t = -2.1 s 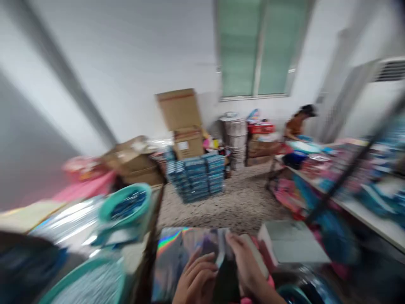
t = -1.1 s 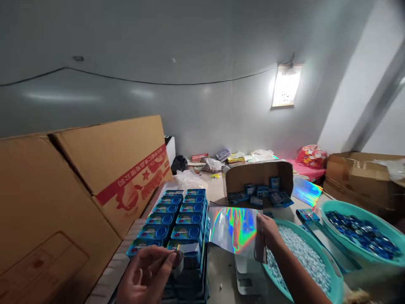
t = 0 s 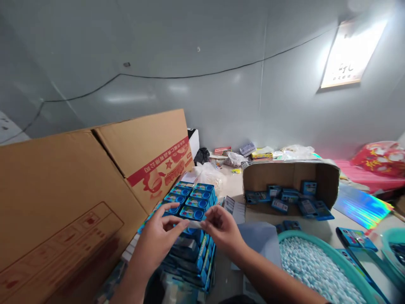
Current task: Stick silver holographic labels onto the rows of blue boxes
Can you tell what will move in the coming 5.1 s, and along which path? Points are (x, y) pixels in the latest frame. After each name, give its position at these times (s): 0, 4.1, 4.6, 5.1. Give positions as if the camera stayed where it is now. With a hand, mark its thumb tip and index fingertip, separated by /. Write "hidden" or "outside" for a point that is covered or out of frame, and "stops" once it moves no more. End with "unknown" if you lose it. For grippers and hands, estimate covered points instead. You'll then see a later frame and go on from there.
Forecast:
holographic label backing sheet: (258, 245) (206, 268) (127, 294) (181, 246)
right hand: (199, 225)/(206, 220) (221, 231)/(217, 243) (192, 237)/(182, 236) (228, 206)/(229, 215)

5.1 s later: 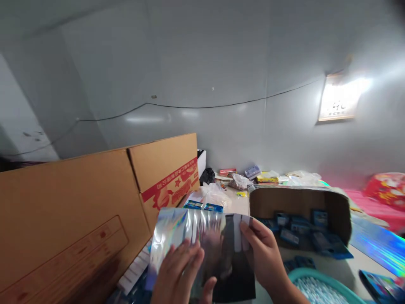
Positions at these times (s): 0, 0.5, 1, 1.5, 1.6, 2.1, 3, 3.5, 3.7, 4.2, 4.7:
holographic label backing sheet: (202, 255) (200, 262) (235, 229) (270, 298) (270, 298) (270, 298) hidden hidden hidden (269, 298) (282, 299)
silver holographic label: hidden (222, 236) (193, 245) (206, 232) (209, 233) (210, 229) hidden hidden hidden (210, 230) (210, 230)
right hand: (241, 224)/(241, 235) (236, 235)/(229, 240) (271, 228)/(268, 229) (276, 259)/(274, 244) (261, 247)/(257, 237) (210, 227)/(215, 226) (239, 246)/(245, 258) unknown

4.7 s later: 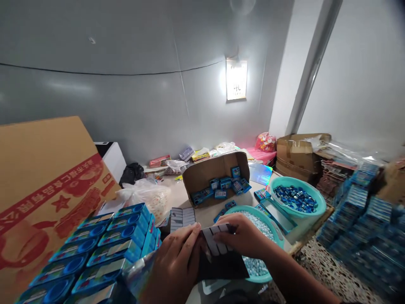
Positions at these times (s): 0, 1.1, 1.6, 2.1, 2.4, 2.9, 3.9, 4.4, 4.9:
holographic label backing sheet: (196, 260) (184, 264) (181, 243) (168, 272) (168, 272) (168, 272) (186, 265) (200, 223) (191, 229)
silver holographic label: hidden hidden hidden (83, 266) (104, 241) (124, 230) (127, 226) stops
left hand: (196, 242)/(201, 229) (176, 256)/(179, 241) unknown
right hand: (215, 238)/(223, 244) (191, 232)/(200, 239) (201, 214)/(204, 220) (190, 229)/(185, 218) (111, 231)/(112, 225) (133, 226)/(130, 223) (199, 263)/(198, 255) (207, 224)/(206, 224) (213, 222)/(208, 219)

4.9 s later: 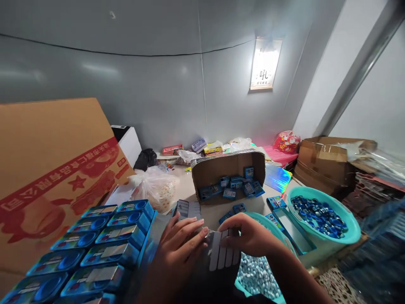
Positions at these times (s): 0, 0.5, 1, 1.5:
holographic label backing sheet: (193, 258) (186, 263) (184, 259) (194, 269)
silver holographic label: (209, 241) (200, 241) (190, 241) (103, 278)
left hand: (200, 240)/(208, 231) (191, 248)/(196, 244) (175, 273)/(189, 271) (75, 289)/(61, 286)
right hand: (221, 243)/(215, 236) (215, 247)/(209, 244) (211, 230)/(209, 223) (211, 258)/(203, 254)

